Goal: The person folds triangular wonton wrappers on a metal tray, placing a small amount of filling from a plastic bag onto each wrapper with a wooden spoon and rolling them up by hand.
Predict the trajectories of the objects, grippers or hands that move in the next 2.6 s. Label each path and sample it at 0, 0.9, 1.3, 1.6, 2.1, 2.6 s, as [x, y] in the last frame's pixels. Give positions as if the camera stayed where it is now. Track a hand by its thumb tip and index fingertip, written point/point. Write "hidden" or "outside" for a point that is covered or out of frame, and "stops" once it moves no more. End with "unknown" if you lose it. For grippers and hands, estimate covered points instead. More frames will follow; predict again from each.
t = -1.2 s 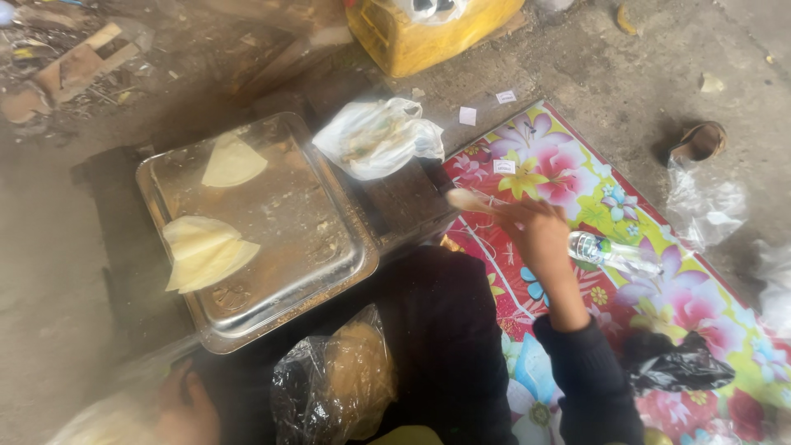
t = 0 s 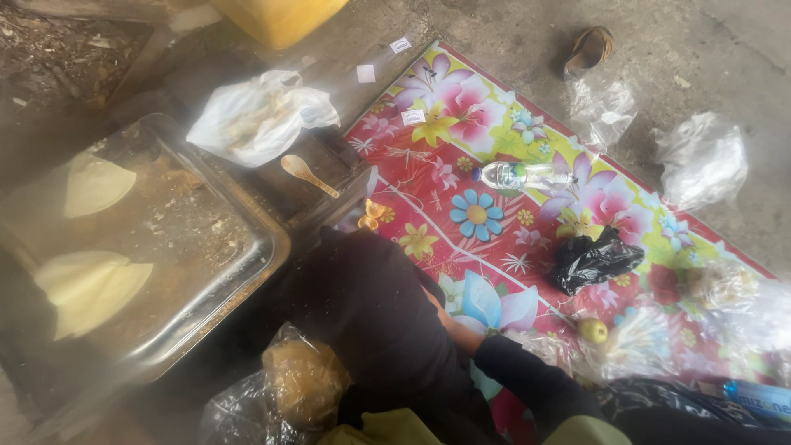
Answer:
left hand: [113, 407]/[102, 400] [116, 416]/[102, 411] [117, 416]/[102, 410] [116, 419]/[100, 414] [129, 408]/[111, 401] [446, 378]/[459, 357]
right hand: [404, 302]/[394, 284] [519, 201]/[522, 192] [454, 253]/[445, 248] [526, 207]/[523, 202] [500, 205]/[512, 182] [515, 229]/[521, 211]

